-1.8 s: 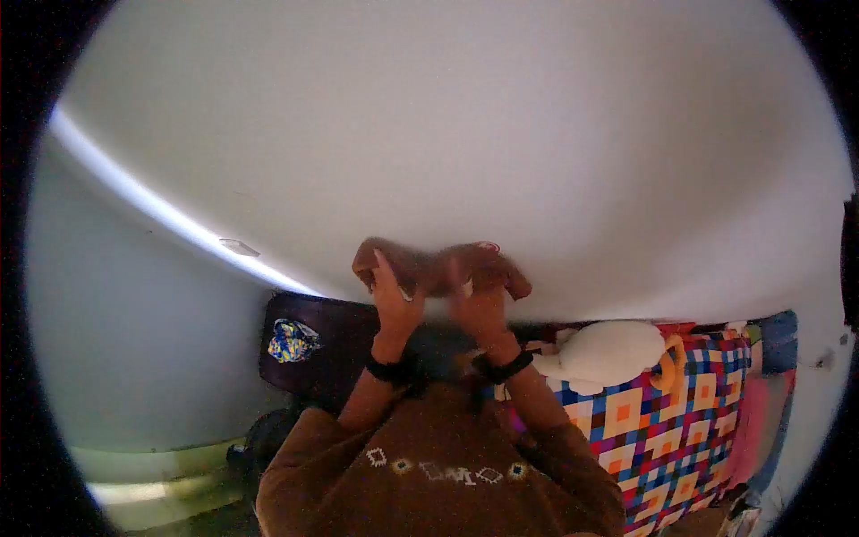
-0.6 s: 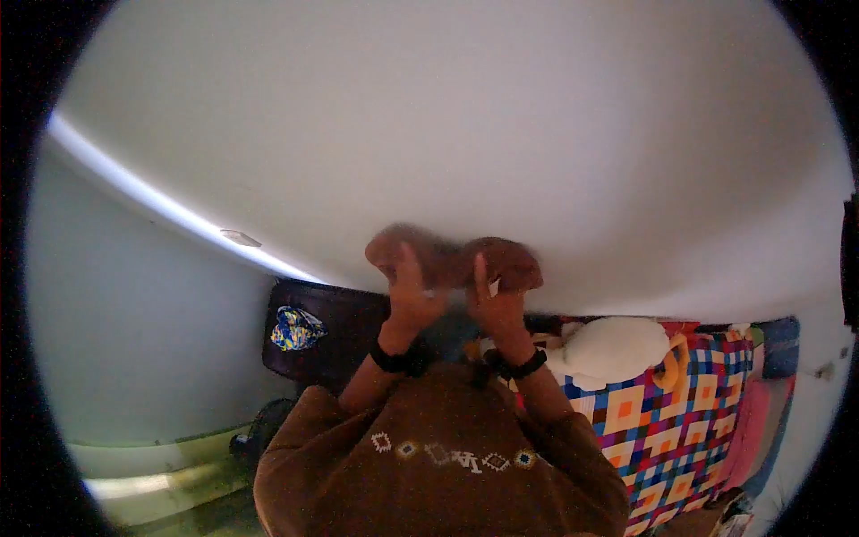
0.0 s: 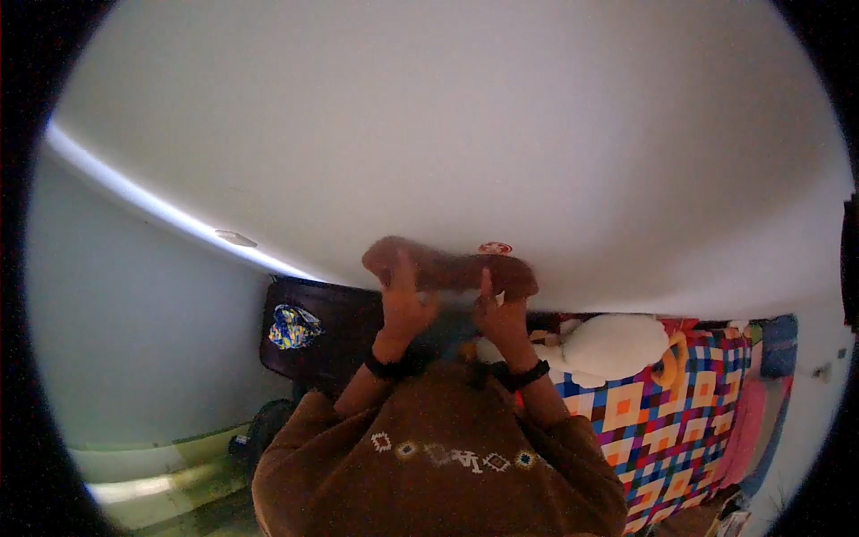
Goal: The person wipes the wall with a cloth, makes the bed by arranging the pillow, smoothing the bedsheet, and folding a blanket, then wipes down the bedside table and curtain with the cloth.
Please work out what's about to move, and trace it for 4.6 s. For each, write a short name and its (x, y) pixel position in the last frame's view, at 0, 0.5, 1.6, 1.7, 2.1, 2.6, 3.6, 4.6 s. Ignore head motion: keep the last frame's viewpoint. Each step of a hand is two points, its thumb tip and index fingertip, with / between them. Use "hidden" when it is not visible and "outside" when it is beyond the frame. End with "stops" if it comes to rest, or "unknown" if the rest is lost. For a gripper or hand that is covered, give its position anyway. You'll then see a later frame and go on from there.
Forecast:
brown cloth: (450, 271) (464, 264) (503, 273) (513, 266) (478, 290) (451, 286) (378, 279) (290, 268)
left hand: (430, 286)/(400, 251) (433, 278)/(403, 240) (466, 296)/(448, 262) (480, 290)/(460, 251) (458, 313)/(450, 276) (417, 295)/(398, 270) (346, 275)/(345, 273) (274, 258)/(266, 268)
right hand: (482, 295)/(487, 266) (502, 282)/(518, 259) (521, 292)/(544, 270) (531, 282)/(553, 258) (494, 309)/(506, 288) (486, 310)/(493, 283) (414, 289)/(413, 278) (308, 289)/(308, 277)

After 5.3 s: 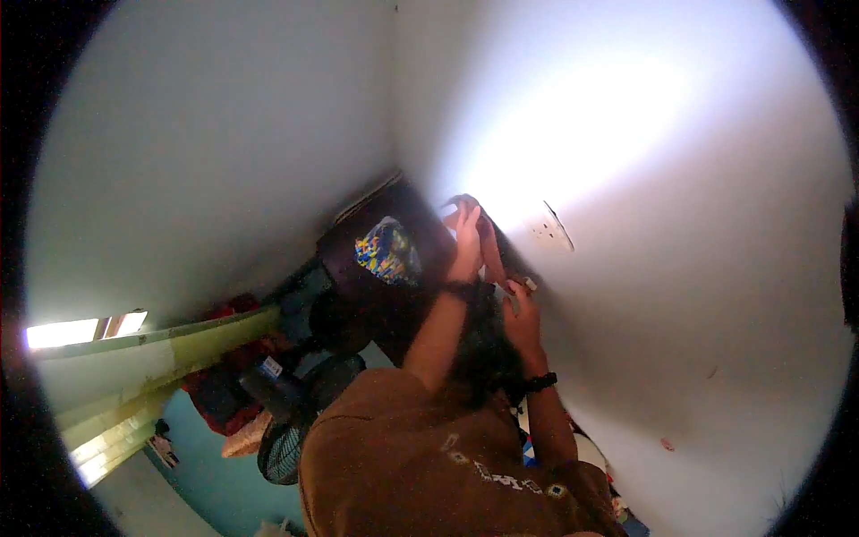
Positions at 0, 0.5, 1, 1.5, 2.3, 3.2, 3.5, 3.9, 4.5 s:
brown cloth: (493, 250) (479, 169) (476, 225) (495, 255) (554, 344) (618, 425) (614, 427) (606, 497) outside
left hand: (470, 208)/(476, 203) (446, 119)/(435, 109) (452, 178)/(437, 161) (474, 210)/(470, 208) (556, 320)/(546, 305) (607, 399)/(605, 385) (613, 400)/(612, 387) (610, 481)/(614, 468) outside/(619, 520)
right hand: (506, 298)/(509, 284) (490, 253)/(502, 224) (488, 272)/(497, 246) (504, 307)/(505, 282) (556, 377)/(570, 369) (627, 448)/(632, 444) (625, 446)/(631, 444) (592, 528)/(592, 520) outside

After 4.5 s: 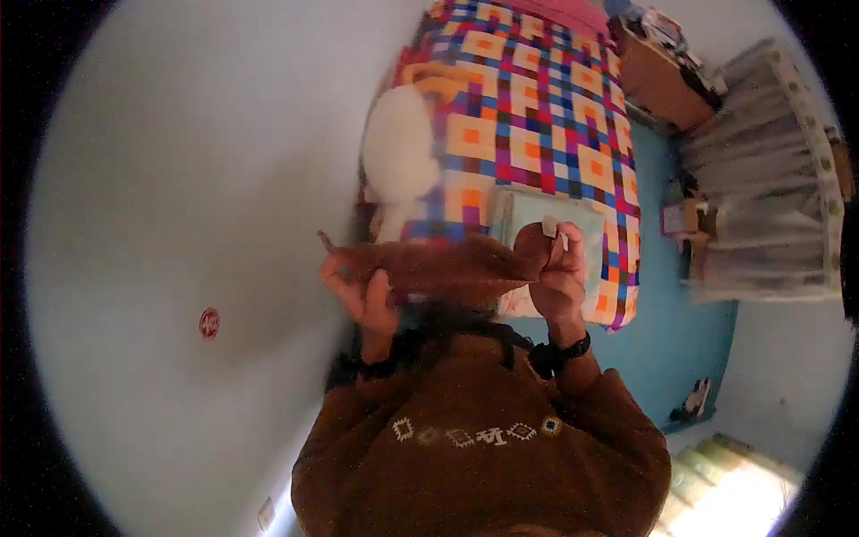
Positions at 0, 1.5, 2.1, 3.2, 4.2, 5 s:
brown cloth: (440, 266) (666, 299) (728, 330) (761, 266) (750, 150) (704, 90)
left hand: (376, 275)/(330, 247) (681, 261)/(682, 259) (737, 307)/(737, 303) (760, 243)/(759, 243) (749, 136)/(748, 136) (700, 77)/(696, 70)
right hand: (548, 279)/(555, 231) (684, 335)/(693, 322) (735, 353)/(740, 344) (768, 282)/(770, 271) (765, 161)/(763, 153) (718, 100)/(717, 102)

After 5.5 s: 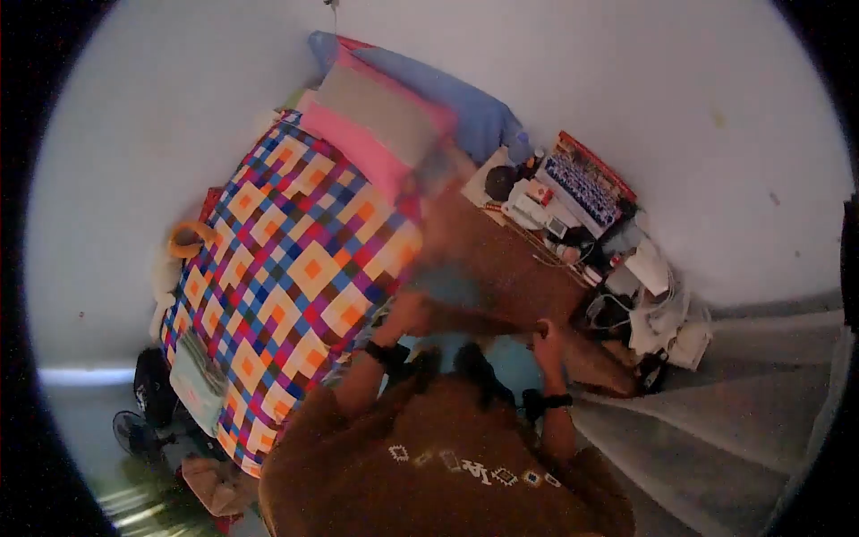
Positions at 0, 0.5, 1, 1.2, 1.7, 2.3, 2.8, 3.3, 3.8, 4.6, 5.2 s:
brown cloth: (476, 322) (525, 278) (519, 278) (519, 277) (498, 267) hidden hidden hidden hidden hidden hidden
pink and grey pillow: (378, 118) (378, 118) (378, 118) (378, 118) (378, 118) (378, 118) (373, 118) (334, 89) (302, 162) (362, 122) (371, 99)
left hand: (428, 307)/(431, 300) (487, 251)/(489, 234) (494, 276)/(493, 261) (491, 271)/(490, 257) (405, 274)/(410, 262) (297, 279)/(297, 274) (282, 247)/(278, 243) (298, 214)/(300, 211) (281, 176)/(296, 173) (314, 145)/(319, 148) (276, 215)/(282, 215)
right hand: (536, 332)/(539, 326) (567, 285)/(571, 276) (542, 312)/(547, 296) (543, 312)/(545, 295) (517, 311)/(518, 302) (418, 227)/(424, 221) (424, 134)/(437, 139) (351, 100)/(356, 105) (280, 128)/(280, 127) (422, 146)/(435, 144) (441, 78)/(444, 82)

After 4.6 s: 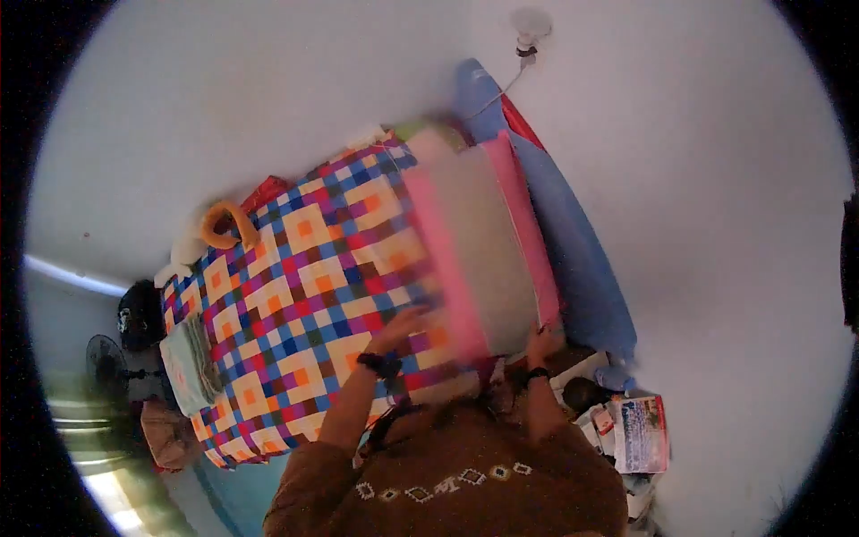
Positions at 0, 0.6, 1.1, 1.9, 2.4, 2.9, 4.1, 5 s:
pink and grey pillow: (486, 248) (517, 252) (500, 256) (510, 233) (504, 233) (503, 234) (492, 242) (500, 226)
left hand: (429, 315)/(430, 301) (347, 355)/(353, 351) (341, 377)/(343, 368) (327, 404)/(333, 400) (334, 414)/(335, 408) (326, 408)/(333, 406) (326, 430)/(327, 422) (323, 450)/(324, 444)
right hand: (536, 325)/(548, 326) (607, 293)/(604, 290) (555, 319)/(566, 314) (548, 191)/(549, 190) (525, 234)/(539, 217) (479, 321)/(477, 311) (473, 319)/(475, 317) (523, 305)/(528, 302)

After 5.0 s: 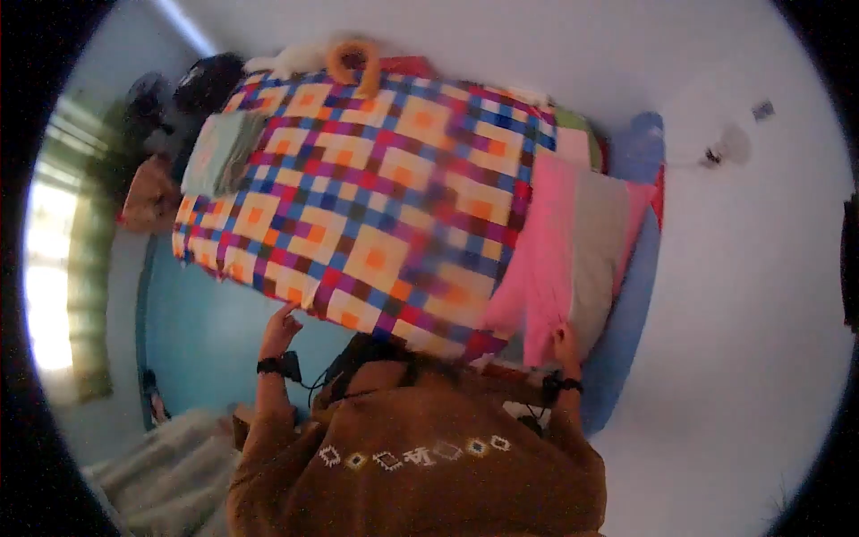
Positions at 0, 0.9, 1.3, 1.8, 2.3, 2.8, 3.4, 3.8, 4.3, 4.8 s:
pink and grey pillow: (588, 258) (551, 257) stops
multicolored checkered bedsheet: (369, 208) (369, 208) (326, 201) (328, 200) (340, 199) (346, 200) (345, 201) stops
left hand: (297, 316)/(302, 312) (278, 283)/(281, 282) (298, 297)/(303, 305) (294, 305)/(296, 314) (303, 305)/(309, 310) (308, 312)/(309, 319) (285, 299)/(287, 310) stops
right hand: (554, 332)/(559, 332) (444, 363)/(449, 365) (390, 399)/(396, 404) (369, 386)/(376, 390) (376, 329)/(370, 338) (370, 336)/(368, 350) (342, 325)/(341, 326) (331, 317)/(328, 319) stops

